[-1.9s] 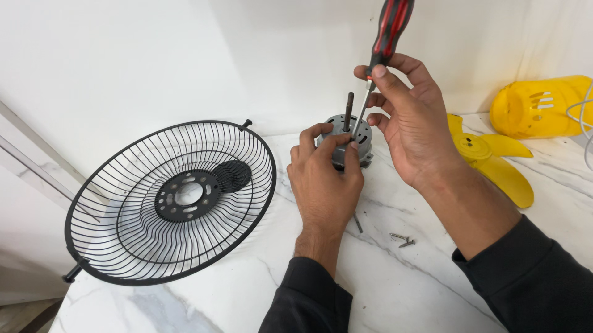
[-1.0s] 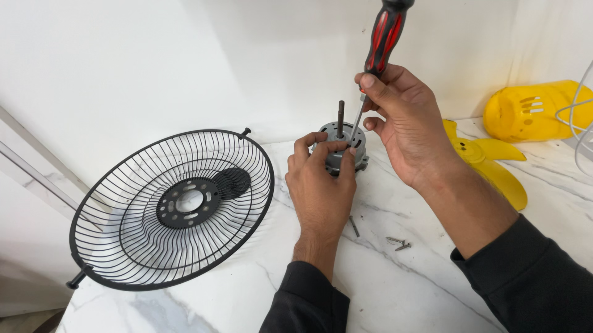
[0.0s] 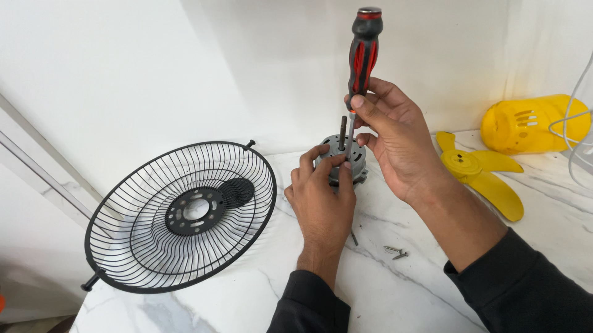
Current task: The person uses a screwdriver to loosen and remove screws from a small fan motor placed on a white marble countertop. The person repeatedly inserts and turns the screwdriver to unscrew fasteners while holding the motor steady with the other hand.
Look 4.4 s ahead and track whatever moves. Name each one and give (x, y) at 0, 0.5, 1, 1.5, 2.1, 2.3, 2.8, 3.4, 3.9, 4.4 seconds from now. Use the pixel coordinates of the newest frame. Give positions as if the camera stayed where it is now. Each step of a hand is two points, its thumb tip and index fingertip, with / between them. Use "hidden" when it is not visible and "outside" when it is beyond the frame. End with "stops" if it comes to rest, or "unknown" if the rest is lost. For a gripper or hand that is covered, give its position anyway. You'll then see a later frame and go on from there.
red and black screwdriver: (359, 81) (370, 81) (384, 83) (399, 85) (382, 81) (382, 84) (362, 81) stops
left hand: (346, 170)/(344, 164) (354, 168)/(344, 163) (354, 165)/(346, 164) (359, 165)/(348, 167) (352, 168)/(348, 163) (356, 167)/(347, 167) (352, 169)/(347, 164) (351, 167)/(349, 161) (353, 166)/(348, 158) (356, 167)/(350, 157)
right hand: (357, 99)/(355, 89) (359, 100)/(366, 89) (362, 100)/(367, 91) (378, 86)/(363, 87) (359, 96)/(363, 78) (359, 98)/(376, 82) (355, 100)/(358, 84) (360, 97)/(365, 90) (358, 99)/(365, 81) (357, 97)/(358, 92)

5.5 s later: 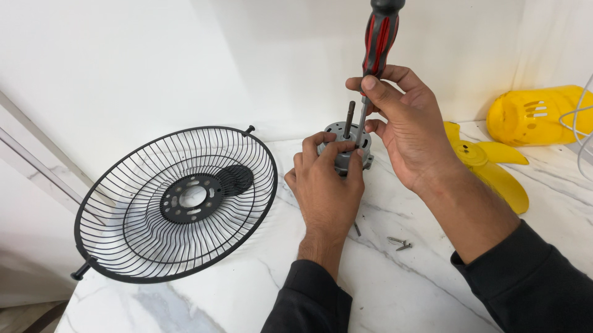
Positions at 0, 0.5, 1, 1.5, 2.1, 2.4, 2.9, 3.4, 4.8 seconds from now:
red and black screwdriver: (373, 63) (381, 63) (384, 62) (375, 63) (371, 65) (375, 68) (387, 70) (376, 66) (379, 62)

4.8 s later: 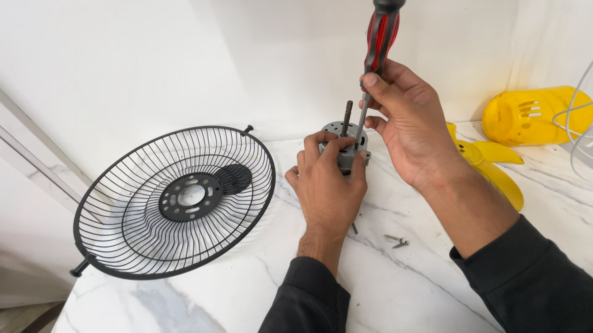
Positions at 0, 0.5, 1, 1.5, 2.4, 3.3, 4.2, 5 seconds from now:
right hand: (367, 78)/(366, 68) (369, 80)/(370, 69) (370, 80)/(371, 68) (365, 82)/(368, 71) (367, 87)/(378, 71) (366, 92)/(377, 74) (371, 87)/(369, 76) (379, 84)/(377, 74)

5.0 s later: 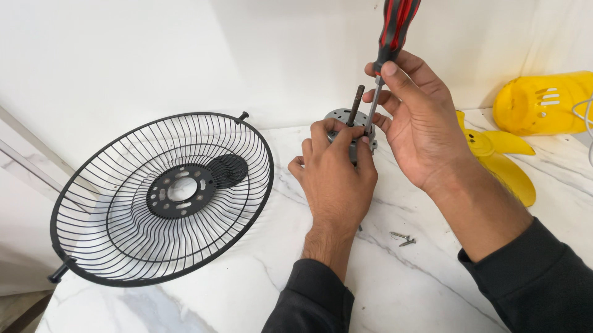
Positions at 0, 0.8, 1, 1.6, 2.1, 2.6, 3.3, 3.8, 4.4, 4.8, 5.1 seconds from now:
red and black screwdriver: (388, 50) (388, 49) (388, 46) (381, 50) (399, 42) (384, 43) (385, 47) (390, 46) (387, 51) (378, 51) (383, 42)
right hand: (389, 69)/(385, 58) (389, 66)/(387, 62) (391, 62)/(387, 58) (385, 69)/(379, 60) (391, 59)/(388, 57) (383, 63)/(381, 54) (385, 66)/(386, 53) (378, 65)/(384, 56) (377, 71)/(383, 58) (377, 70)/(373, 60) (375, 71)/(384, 56)

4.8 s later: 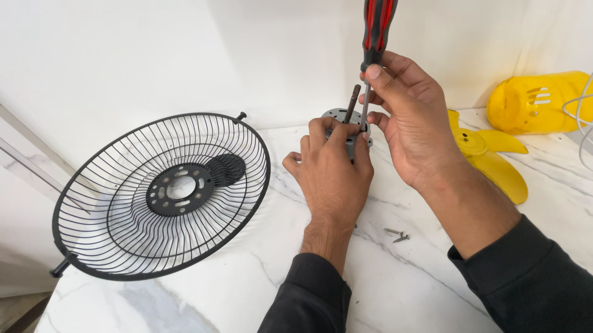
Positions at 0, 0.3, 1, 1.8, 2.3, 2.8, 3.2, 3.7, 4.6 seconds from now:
red and black screwdriver: (372, 52) (378, 43) (420, 61) (421, 59) (414, 50) (393, 42) (383, 43) stops
right hand: (371, 71)/(369, 61) (370, 72)/(379, 57) (381, 66)/(381, 63) (369, 74)/(398, 42) (368, 69)/(402, 39) (374, 65)/(381, 57) (371, 65)/(383, 49) (368, 69)/(378, 58) (369, 65)/(369, 63)

